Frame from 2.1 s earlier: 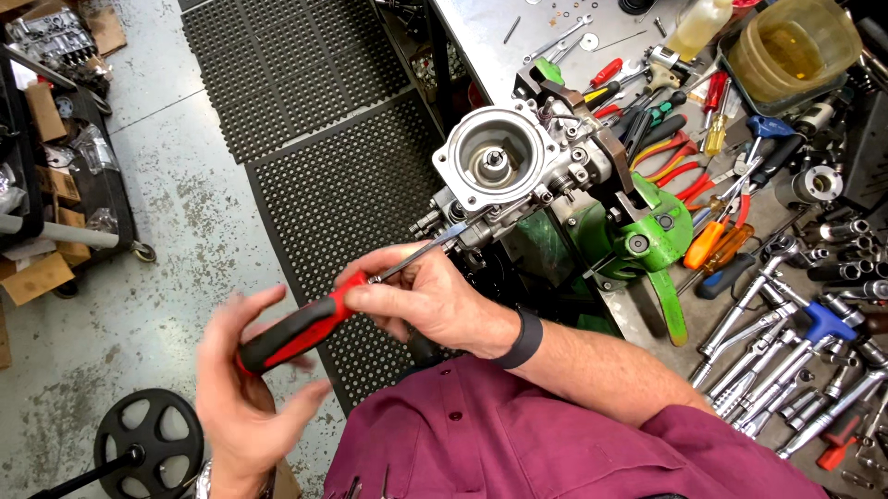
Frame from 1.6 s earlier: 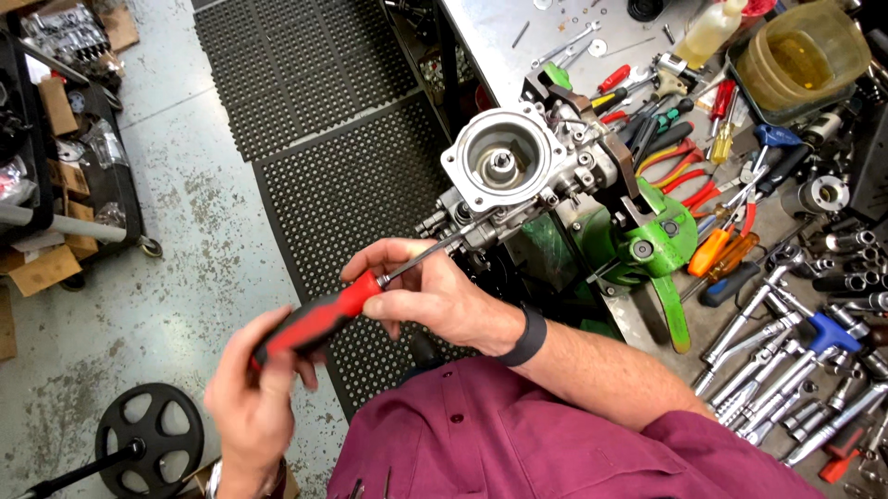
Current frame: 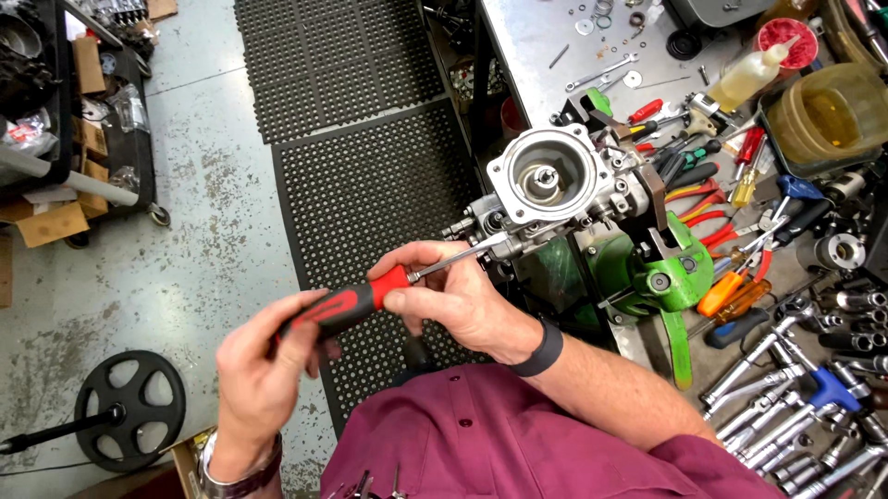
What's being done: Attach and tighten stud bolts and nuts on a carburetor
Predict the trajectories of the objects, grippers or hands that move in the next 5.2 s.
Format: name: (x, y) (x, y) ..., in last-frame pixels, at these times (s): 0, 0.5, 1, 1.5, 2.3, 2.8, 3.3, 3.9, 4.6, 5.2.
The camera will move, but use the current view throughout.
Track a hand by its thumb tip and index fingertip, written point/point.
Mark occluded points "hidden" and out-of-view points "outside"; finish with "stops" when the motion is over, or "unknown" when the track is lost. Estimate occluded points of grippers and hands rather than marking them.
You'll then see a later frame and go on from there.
left hand: (310, 322)/(321, 294) (334, 348)/(316, 301) (299, 305)/(326, 288) (344, 327)/(324, 291) (339, 328)/(321, 296) (316, 315)/(328, 281) (317, 323)/(322, 298) (314, 321)/(321, 296) (327, 318)/(335, 291) (328, 320)/(312, 296)
right hand: (384, 298)/(371, 280) (386, 279)/(376, 294) (391, 290)/(373, 272) (394, 276)/(378, 279) (394, 273)/(377, 277) (397, 288)/(379, 271) (419, 262)/(398, 265) (416, 264)/(395, 266) (399, 289)/(388, 272) (395, 282)/(391, 276)

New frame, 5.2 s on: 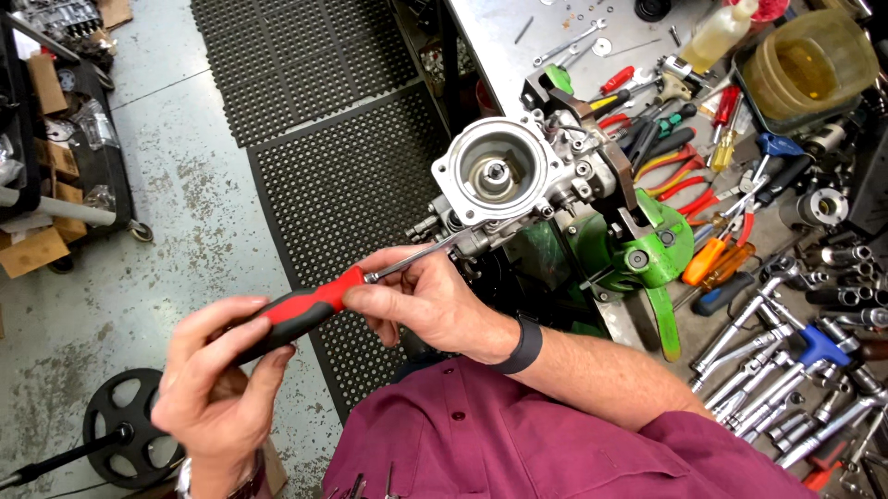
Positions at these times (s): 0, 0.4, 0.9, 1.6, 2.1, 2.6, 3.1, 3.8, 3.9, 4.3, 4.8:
red and black flathead screwdriver: (348, 286) (358, 294) (350, 294) (360, 308) (354, 293) (358, 297) (358, 292) (357, 292) (352, 288) (361, 305) (353, 282)
left hand: (283, 345)/(263, 323) (314, 351)/(285, 320) (262, 330)/(271, 289) (306, 371)/(298, 324) (313, 339)/(299, 315) (241, 340)/(283, 325) (281, 348)/(278, 316) (283, 339)/(287, 315) (284, 346)/(264, 321) (303, 381)/(280, 346) (266, 335)/(267, 284)
right hand: (350, 297)/(349, 290) (351, 293)/(339, 296) (357, 298)/(338, 282) (499, 234)/(588, 241) (407, 338)/(410, 308) (365, 306)/(347, 272) (351, 302)/(342, 291) (348, 306)/(339, 280) (349, 291)/(337, 290) (351, 298)/(345, 306) (350, 289)/(336, 276)

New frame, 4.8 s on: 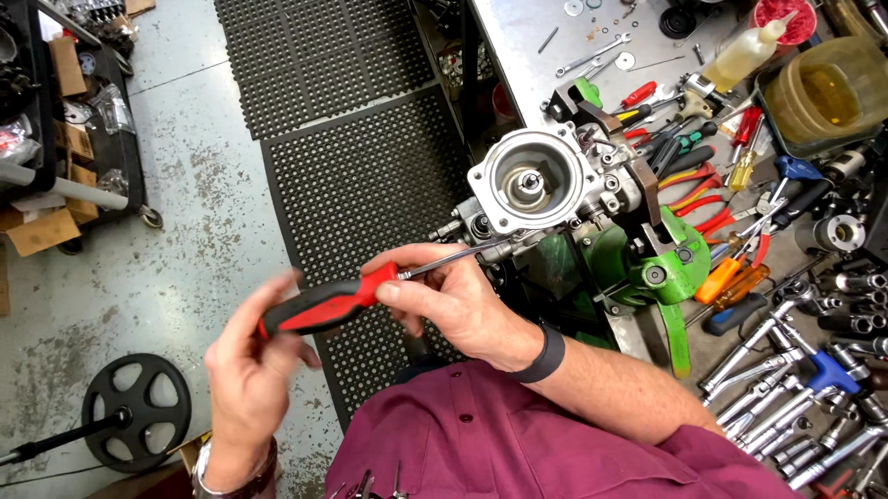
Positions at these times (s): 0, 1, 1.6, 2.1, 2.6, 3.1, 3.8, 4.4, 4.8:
red and black flathead screwdriver: (379, 281) (379, 287) (380, 298) (379, 299) (381, 299) (383, 301) (379, 293) (382, 288) (393, 301)
left hand: (290, 329)/(293, 278) (320, 330)/(313, 295) (308, 345)/(312, 310) (305, 345)/(314, 315) (307, 344)/(314, 313) (315, 346)/(319, 311) (318, 327)/(330, 303) (333, 341)/(287, 273) (372, 361)/(312, 284)
right hand: (379, 289)/(364, 274) (385, 287)/(369, 274) (385, 292)/(374, 295) (384, 292)/(370, 295) (387, 292)/(374, 298) (389, 299)/(372, 295) (393, 302)/(373, 285) (394, 291)/(382, 263) (391, 305)/(378, 282)

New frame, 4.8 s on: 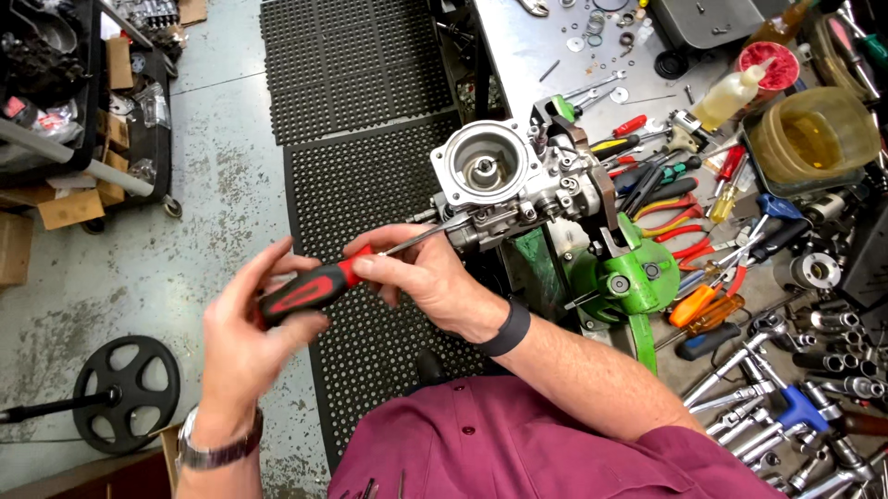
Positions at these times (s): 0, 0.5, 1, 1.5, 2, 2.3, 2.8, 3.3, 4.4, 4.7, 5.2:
red and black flathead screwdriver: (359, 265) (351, 246) (354, 255) (343, 257) (356, 245) (342, 244) (358, 244) (358, 259) (359, 245) (350, 239) (359, 245)
left hand: (333, 316)/(290, 242) (261, 254)/(292, 251) (303, 284)/(300, 262) (294, 304)/(275, 265) (324, 275)/(305, 240) (252, 274)/(261, 241) (314, 277)/(297, 237) (328, 298)/(301, 261) (317, 275)/(304, 252) (261, 264)/(266, 243) (315, 280)/(300, 251)
right hand: (355, 265)/(349, 247) (356, 251)/(345, 227) (359, 253)/(348, 249) (357, 244)/(349, 257) (358, 238)/(348, 231) (359, 244)/(337, 226) (355, 250)/(351, 255) (372, 254)/(352, 251) (361, 237)/(351, 241) (367, 234)/(348, 222) (365, 244)/(345, 241)

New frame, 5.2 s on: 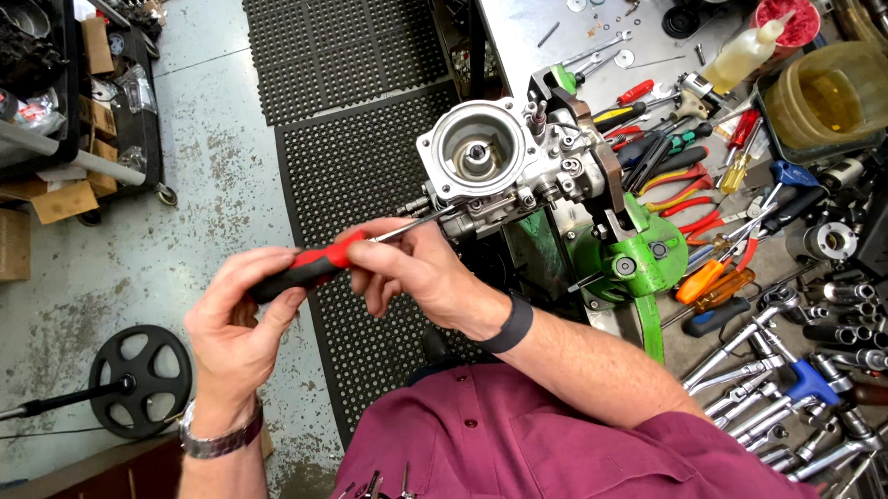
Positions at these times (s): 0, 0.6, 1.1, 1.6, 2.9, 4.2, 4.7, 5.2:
red and black flathead screwdriver: (348, 248) (348, 266) (348, 235) (353, 261) (344, 251) (342, 269) (307, 305) (276, 337)
left hand: (305, 287)/(286, 257) (302, 333)/(272, 271) (329, 270)/(283, 219) (262, 311)/(268, 247) (301, 303)/(273, 268) (306, 316)/(284, 267) unknown
right hand: (352, 250)/(332, 244) (356, 261)/(343, 245) (348, 237)/(336, 219) (358, 270)/(343, 246) (491, 248)/(490, 214) (623, 129)/(602, 144) (572, 56)/(569, 59) outside

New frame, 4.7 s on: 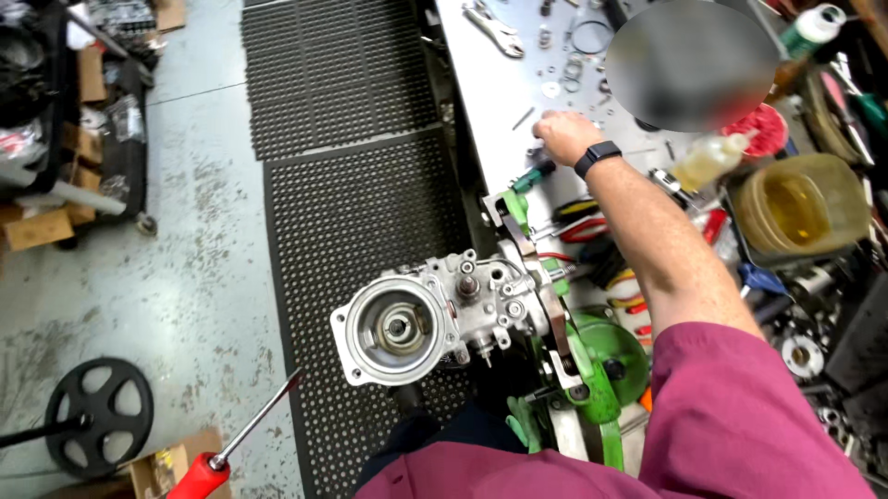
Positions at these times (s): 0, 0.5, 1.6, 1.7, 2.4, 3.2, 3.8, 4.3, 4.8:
red and black flathead screwdriver: (223, 441) (191, 467) (192, 397) (198, 395) (205, 390) (220, 302) (292, 209) (442, 114) (547, 120)
thin flat metal strip: hidden hidden (396, 395) (398, 393) (444, 385) (415, 415) (390, 291) hidden hidden
right hand: (545, 139)/(542, 140) (554, 50)/(559, 61) (403, 412)/(457, 472) (427, 409)/(459, 468) (445, 417)/(473, 455) (428, 448)/outside (404, 284)/(406, 281) (526, 171)/(530, 172) (528, 124)/(535, 126)

